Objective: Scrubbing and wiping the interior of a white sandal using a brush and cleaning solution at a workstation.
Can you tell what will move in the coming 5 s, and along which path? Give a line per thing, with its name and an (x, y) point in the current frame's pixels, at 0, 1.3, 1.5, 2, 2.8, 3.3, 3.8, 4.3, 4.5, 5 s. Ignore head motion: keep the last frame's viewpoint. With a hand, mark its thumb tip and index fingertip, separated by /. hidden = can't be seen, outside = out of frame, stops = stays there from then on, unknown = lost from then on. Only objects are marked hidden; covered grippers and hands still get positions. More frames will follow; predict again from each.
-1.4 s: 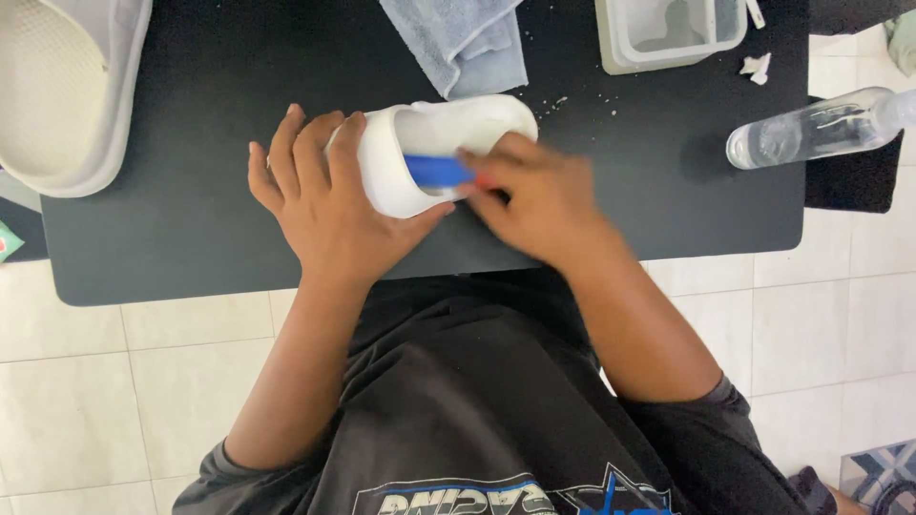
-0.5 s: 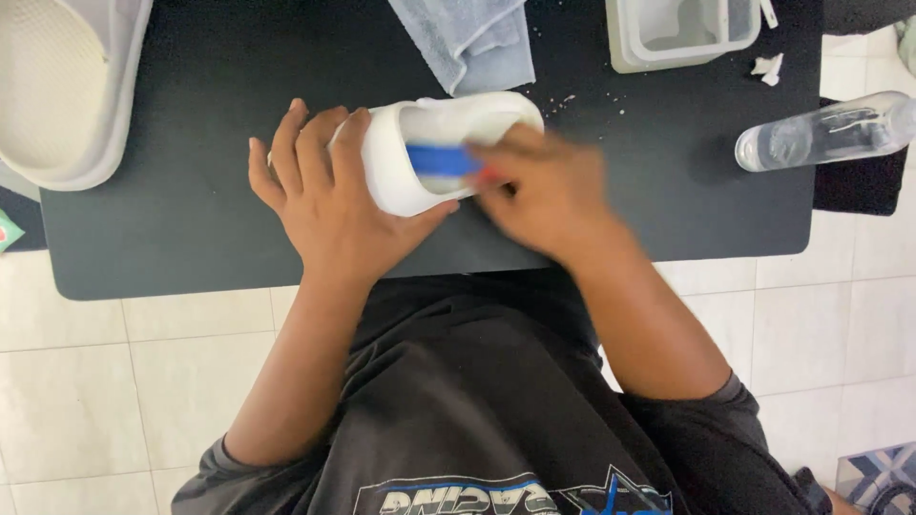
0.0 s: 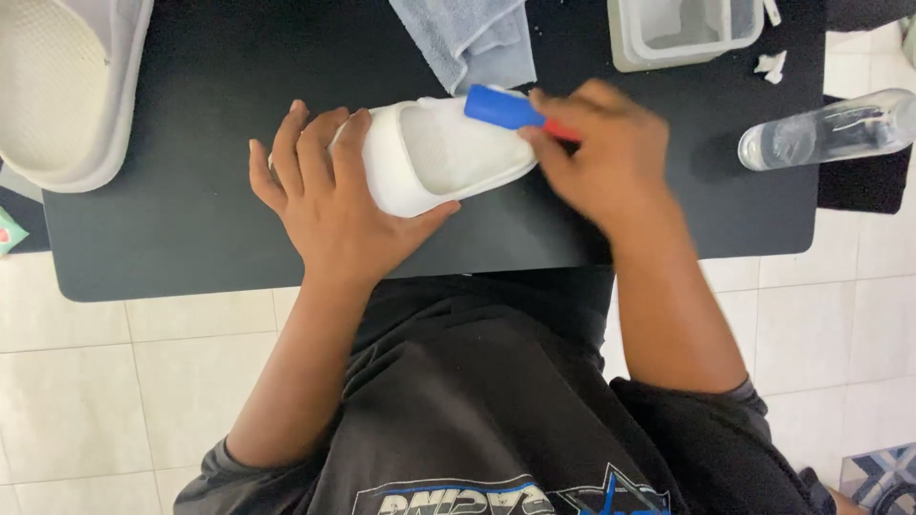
small white slide sandal: (422, 152) (420, 153) (420, 153) (419, 152) (426, 151) (428, 155) (374, 163) (359, 168) (356, 167) (356, 178)
blue and red scrub brush: (535, 119) (495, 166) (487, 165) (526, 120) (648, 137) (645, 136) (634, 118) (635, 136) stops
light blue-grey cloth: (467, 29) (467, 29) (467, 29) (467, 29) (467, 29) (467, 29) (467, 29) outside outside (355, 115)
left hand: (464, 199)/(362, 118) (465, 200)/(361, 117) (465, 200)/(362, 118) (464, 200)/(362, 118) (466, 198)/(360, 115) (467, 196)/(362, 115) (414, 213)/(309, 123) (402, 220)/(305, 125) (397, 216)/(303, 125) (399, 216)/(296, 130)
right hand: (527, 129)/(535, 94) (493, 177)/(485, 148) (488, 177)/(480, 146) (521, 131)/(523, 95) (652, 152)/(662, 147) (658, 161)/(645, 155) (602, 134)/(613, 114) (427, 29)/outside (454, 29)/outside (375, 130)/(341, 81)

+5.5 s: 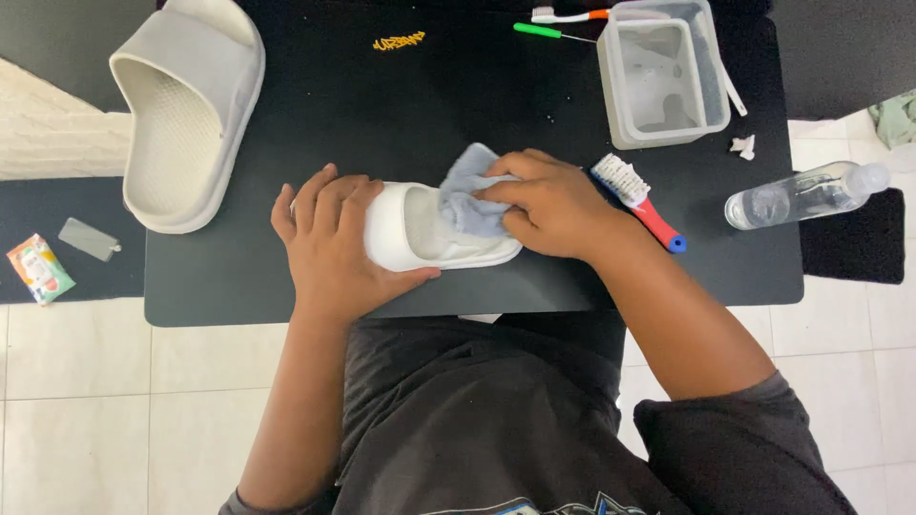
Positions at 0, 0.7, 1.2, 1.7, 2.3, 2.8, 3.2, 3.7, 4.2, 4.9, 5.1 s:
light blue-grey cloth: (475, 193) (459, 221) (441, 236) (490, 235) (526, 226) (475, 219) (504, 234) (518, 258) (570, 268) (587, 250) (576, 217)
left hand: (447, 269)/(377, 190) (444, 267)/(380, 187) (441, 267)/(382, 190) (444, 269)/(378, 191) (445, 272)/(380, 192) (444, 268)/(380, 191) (444, 268)/(380, 190) (447, 271)/(380, 191) (443, 265)/(373, 192) (440, 269)/(349, 211) (444, 258)/(363, 200)
right hand: (514, 207)/(473, 196) (427, 254)/(434, 253) (457, 254)/(462, 258) (508, 245)/(474, 244) (548, 235)/(514, 236) (489, 233)/(458, 224) (528, 250)/(499, 235) (546, 280)/(520, 255) (597, 279)/(578, 249) (603, 263)/(605, 226) (588, 231)/(597, 194)

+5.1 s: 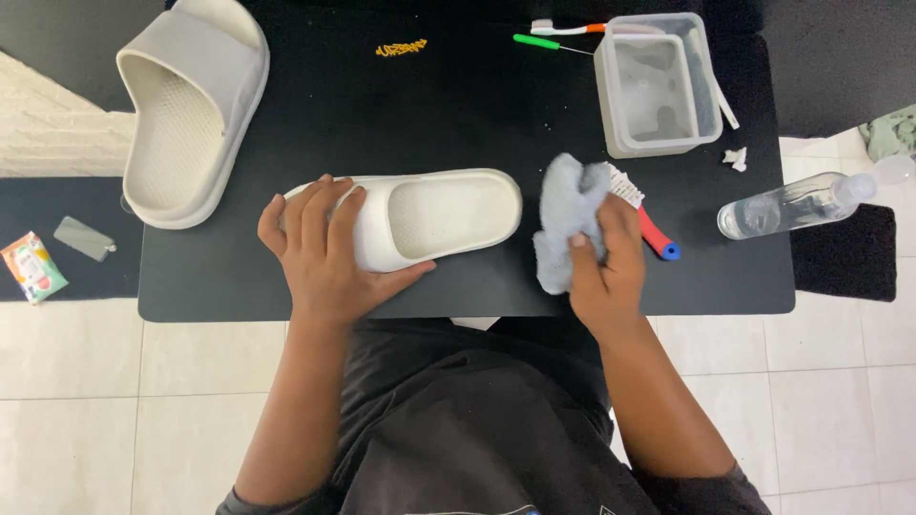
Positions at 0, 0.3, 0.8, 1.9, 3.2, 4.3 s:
small white slide sandal: (402, 219) (406, 214) (405, 213) (406, 216) (446, 248) (445, 234)
blue and red scrub brush: (640, 213) (640, 213) (640, 213) hidden (614, 231) (518, 265)
light blue-grey cloth: (570, 220) (502, 204) (494, 237) (510, 99) (512, 113) (512, 113)
left hand: (438, 258)/(359, 197) (439, 250)/(364, 187) (440, 250)/(366, 181) (435, 259)/(370, 180) (458, 300)/(432, 204) (474, 224)/(452, 179)
right hand: (582, 235)/(591, 199) (520, 226)/(512, 182) (502, 266)/(502, 226) (526, 144)/(533, 77) (624, 245)/(627, 230) (529, 291)/(507, 274)

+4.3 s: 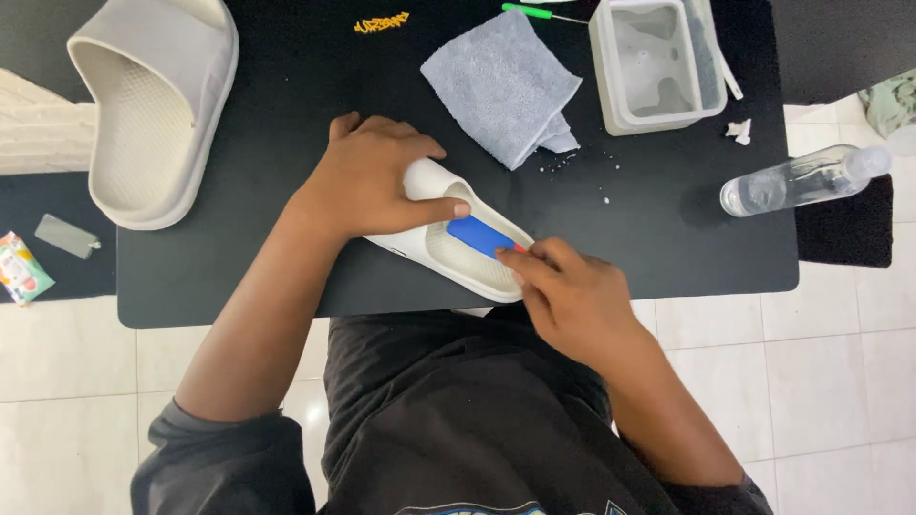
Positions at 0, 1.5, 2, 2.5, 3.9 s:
blue and red scrub brush: (514, 252) (480, 253) (479, 244) (468, 245) (470, 240)
left hand: (467, 210)/(442, 162) (460, 193)/(427, 158) stops
right hand: (526, 277)/(502, 261) (464, 257)/(458, 256) (463, 260)/(463, 249) (461, 252)/(453, 244) (465, 251)/(459, 248)

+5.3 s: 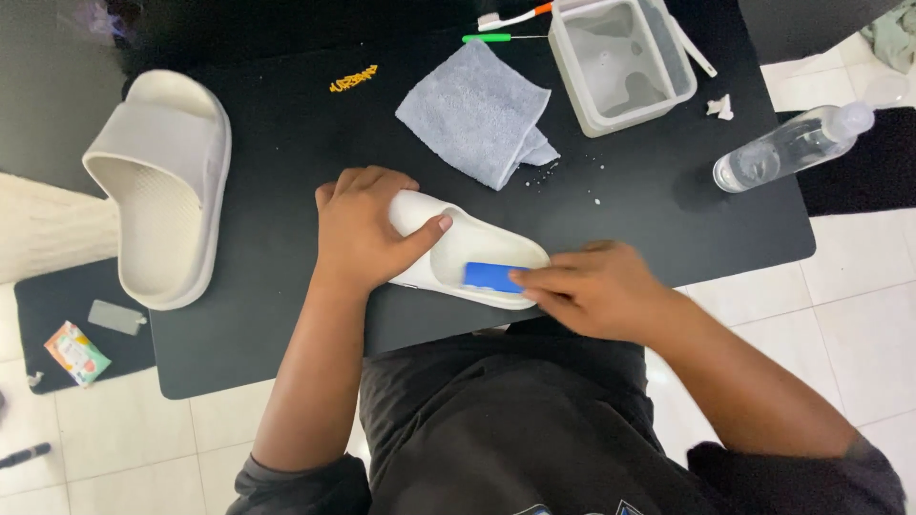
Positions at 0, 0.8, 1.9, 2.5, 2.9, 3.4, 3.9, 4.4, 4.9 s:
blue and red scrub brush: (527, 282) (524, 277) (457, 258) (499, 256) (497, 250) (456, 240) (509, 252) (565, 274) (529, 290)
right hand: (531, 290)/(516, 284) (551, 283)/(518, 278) (465, 278)/(465, 278) (525, 265)/(482, 254) (526, 262)/(492, 258) (465, 256)/(447, 256) (529, 264)/(489, 249) (581, 288)/(547, 272) (557, 305)/(506, 286)

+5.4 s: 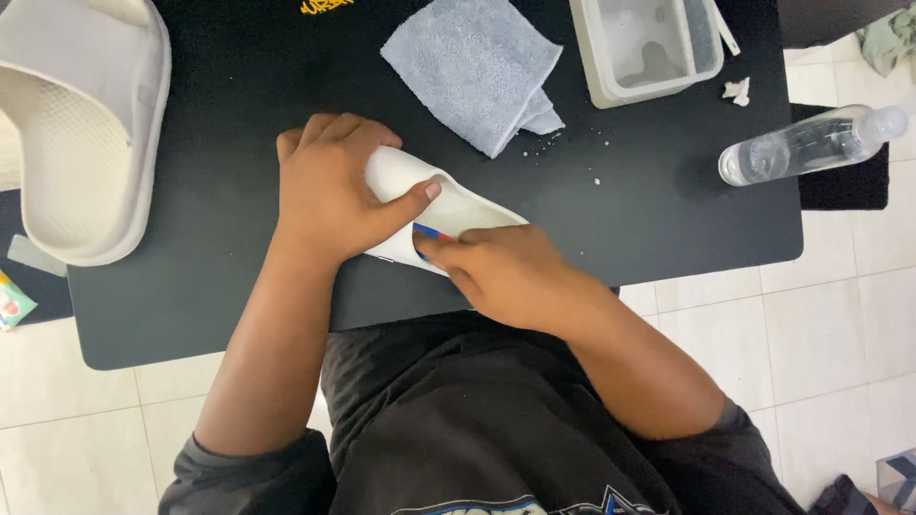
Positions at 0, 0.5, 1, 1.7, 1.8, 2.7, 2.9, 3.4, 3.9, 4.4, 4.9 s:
blue and red scrub brush: (438, 237) (479, 248) (544, 261) (546, 257) (504, 240) (444, 225) (540, 243) (473, 235) (446, 218) (486, 220) (509, 242)
right hand: (452, 266)/(419, 244) (496, 265)/(442, 238) (570, 273)/(522, 261) (567, 267)/(527, 256) (521, 250)/(480, 238) (457, 239)/(426, 239) (554, 258)/(514, 243) (475, 244)/(433, 230) (452, 230)/(438, 231) (490, 227)/(453, 202) (517, 249)/(479, 235)

